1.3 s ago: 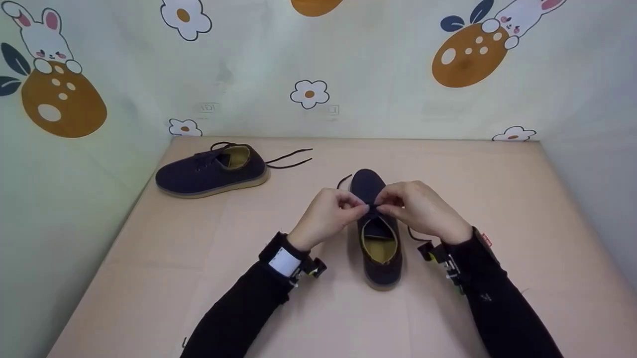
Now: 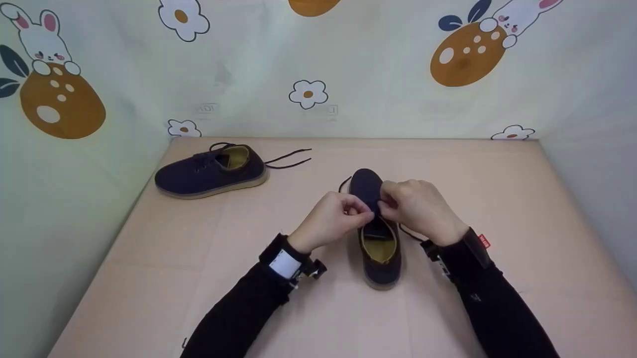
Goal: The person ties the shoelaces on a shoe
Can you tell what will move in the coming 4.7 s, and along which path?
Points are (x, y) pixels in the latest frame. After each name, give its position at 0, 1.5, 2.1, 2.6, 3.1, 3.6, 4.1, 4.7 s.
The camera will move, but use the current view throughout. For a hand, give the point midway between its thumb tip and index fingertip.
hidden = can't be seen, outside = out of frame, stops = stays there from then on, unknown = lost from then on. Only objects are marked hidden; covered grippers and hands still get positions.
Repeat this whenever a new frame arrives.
left hand: (368, 220) (360, 209) (359, 208) (354, 209) (358, 211) (354, 209) (346, 212) (344, 209)
right hand: (383, 207) (373, 207) (370, 217) (383, 204) (396, 214) (400, 216) (399, 215) (405, 212)

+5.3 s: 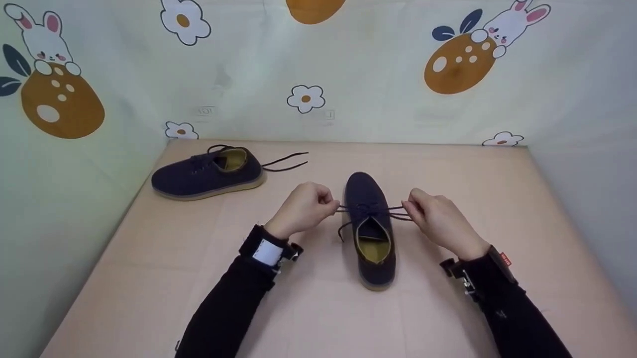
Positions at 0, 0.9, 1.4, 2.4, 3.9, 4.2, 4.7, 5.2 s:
left hand: (329, 211) (340, 212) (334, 210) (324, 212) (322, 220) (325, 219) (326, 227) (345, 244)

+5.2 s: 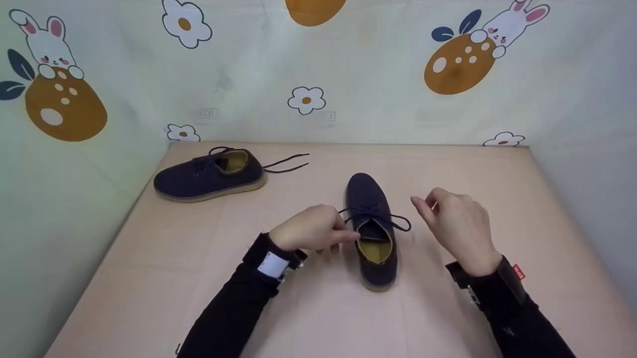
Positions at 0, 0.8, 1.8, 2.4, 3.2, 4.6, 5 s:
navy blue lace-up shoe: (372, 232) (382, 218) (429, 187) (428, 187) stops
navy blue lace-up shoe: (210, 176) (210, 176) (210, 176) (210, 176) (210, 176) (242, 176) (311, 175)
left hand: (346, 245) (365, 227) (412, 192) (413, 193) (284, 142) (225, 175) (287, 177)
right hand: (414, 210) (399, 231) (443, 195) (443, 193) (426, 173) (385, 195) (374, 200)

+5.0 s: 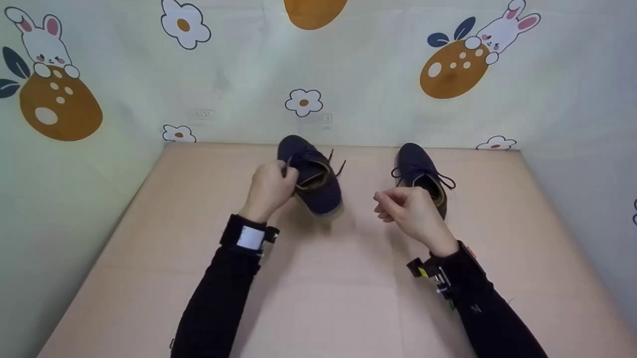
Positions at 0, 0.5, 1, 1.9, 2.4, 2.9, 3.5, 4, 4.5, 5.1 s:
navy blue lace-up shoe: (310, 176) (360, 221) (358, 227) (356, 229) (359, 229) stops
left hand: (285, 178) (338, 215) (337, 231) (351, 217) (346, 201) (333, 184) (311, 168) (343, 151) (381, 170) (343, 178)
right hand: (371, 202) (375, 217) (376, 221) (379, 201) (415, 179) (422, 168) (422, 169) (426, 167) (423, 169) (417, 171)

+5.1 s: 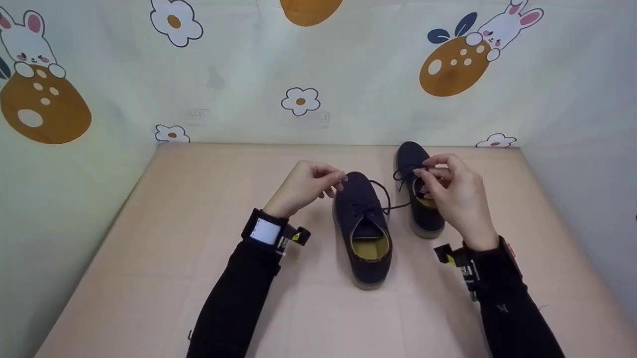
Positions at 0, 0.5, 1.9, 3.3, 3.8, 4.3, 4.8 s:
left hand: (341, 179) (316, 162) (342, 209) (349, 209) stops
right hand: (417, 172) (344, 148) (412, 178) (424, 205) (384, 209) (371, 216) (377, 216)

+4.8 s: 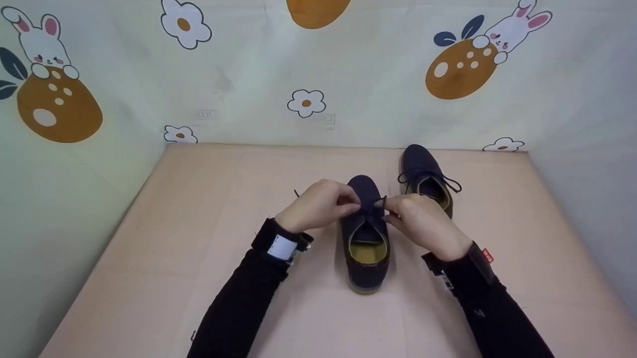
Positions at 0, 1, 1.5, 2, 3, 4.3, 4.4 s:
left hand: (356, 210) (342, 210) (342, 217) (346, 217) (333, 218) (355, 214) (357, 214)
right hand: (381, 219) (444, 196) (410, 207) (393, 211) (413, 207) (405, 211) (406, 211)

